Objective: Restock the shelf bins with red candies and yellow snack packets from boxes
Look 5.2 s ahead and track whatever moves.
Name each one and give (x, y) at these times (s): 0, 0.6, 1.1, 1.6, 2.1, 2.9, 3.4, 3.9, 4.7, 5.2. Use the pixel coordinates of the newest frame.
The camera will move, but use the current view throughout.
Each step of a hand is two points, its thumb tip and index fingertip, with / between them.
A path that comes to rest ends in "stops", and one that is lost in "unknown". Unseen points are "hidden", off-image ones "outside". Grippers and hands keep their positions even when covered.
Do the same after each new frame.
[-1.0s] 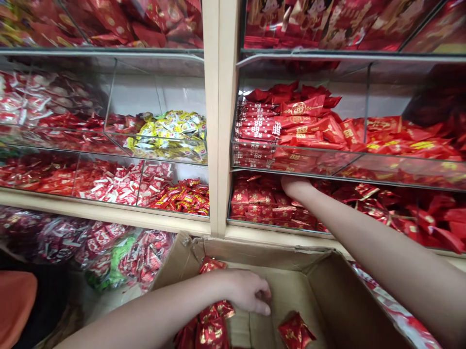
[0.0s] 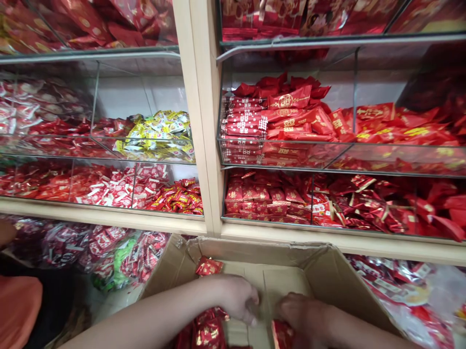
red candy packet with gold print: (279, 293) (266, 254) (265, 252) (264, 249) (260, 258) hidden hidden hidden hidden hidden
left hand: (258, 338)/(261, 310) (271, 254)/(266, 235) (274, 260)/(267, 230) (270, 247)/(260, 229) (265, 257)/(258, 237) (280, 304)/(279, 292) (273, 313)/(272, 301) (265, 318)/(268, 304) outside/(253, 345) outside

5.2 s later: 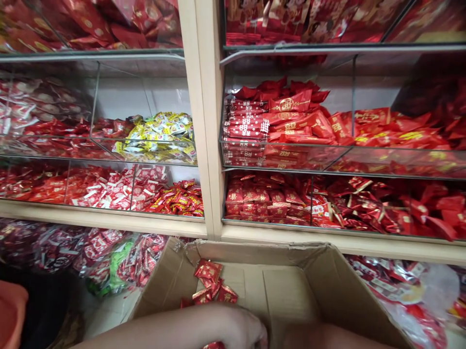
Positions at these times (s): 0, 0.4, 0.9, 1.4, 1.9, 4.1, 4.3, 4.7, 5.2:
left hand: outside outside/(263, 316) (280, 280)/(278, 269) (273, 258)/(273, 267) (273, 263)/(267, 255) outside/(233, 322) (225, 339)/(233, 321) (270, 281)/(274, 266) (261, 251)/(259, 255)

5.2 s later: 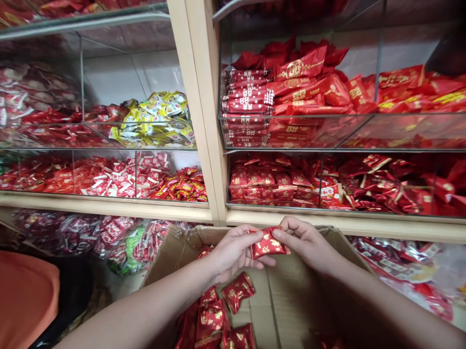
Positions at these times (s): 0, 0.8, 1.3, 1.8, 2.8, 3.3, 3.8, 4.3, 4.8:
red candy packet with gold print: (269, 243) (260, 238) hidden hidden hidden hidden hidden hidden hidden
red candy packet with gold print: (237, 291) (237, 291) (237, 291) (237, 291) (248, 277) (250, 236) (252, 237) (257, 241) (252, 239)
left hand: (264, 232)/(263, 237) (251, 216)/(259, 233) (276, 259)/(273, 271) (274, 281)/(268, 286) (251, 298)/(256, 260) (258, 249)/(255, 225) (263, 250)/(255, 220) (261, 244)/(252, 219) (247, 221)/(248, 219)
right hand: (275, 231)/(286, 239) (282, 241)/(270, 238) (254, 164)/(249, 159) (230, 156)/(231, 154) (251, 284)/(253, 282) (259, 234)/(261, 249) (263, 233)/(267, 243) (262, 233)/(265, 241) (269, 244)/(256, 235)

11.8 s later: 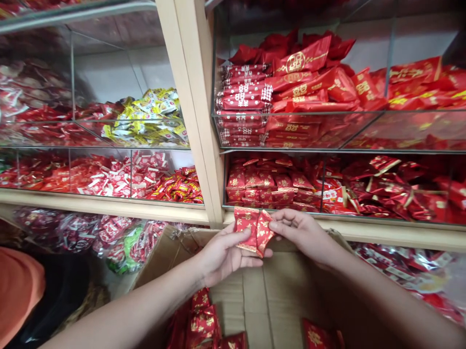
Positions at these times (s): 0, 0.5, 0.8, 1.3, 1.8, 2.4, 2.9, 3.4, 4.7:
red candy packet with gold print: (264, 233) (260, 252) (253, 238) (250, 240) (249, 239) (251, 247) hidden hidden hidden
red candy packet with gold print: (246, 230) (244, 239) (244, 233) (235, 224) (230, 222) (228, 223) (237, 234) (237, 234) hidden
left hand: (251, 232)/(259, 224) (259, 248)/(257, 228) (260, 251)/(257, 221) (244, 228)/(247, 217) (246, 232)/(242, 217) (244, 230)/(239, 217) (246, 230)/(250, 227) (237, 224)/(249, 225) (259, 245)/(269, 252)
right hand: (270, 226)/(268, 226) (262, 244)/(263, 235) (260, 246)/(264, 241) (263, 258)/(251, 248) (265, 254)/(251, 243) (270, 256)/(253, 248) (302, 167)/(300, 170) unknown

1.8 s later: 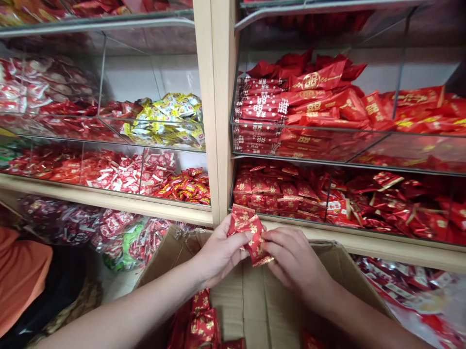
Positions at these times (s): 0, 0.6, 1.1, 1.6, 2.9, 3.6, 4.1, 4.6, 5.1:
red candy packet with gold print: (240, 223) (237, 224) (245, 236) (244, 235) hidden hidden hidden hidden hidden
left hand: (255, 233)/(252, 220) (253, 232)/(248, 219) (255, 232)/(257, 230) (246, 226)/(257, 228) (267, 248)/(275, 256) (281, 330)/(282, 314) (250, 340)/(258, 317) outside/(261, 331) (273, 262)/(271, 255)
right hand: (271, 258)/(259, 245) (277, 259)/(260, 250) (309, 175)/(307, 178) unknown

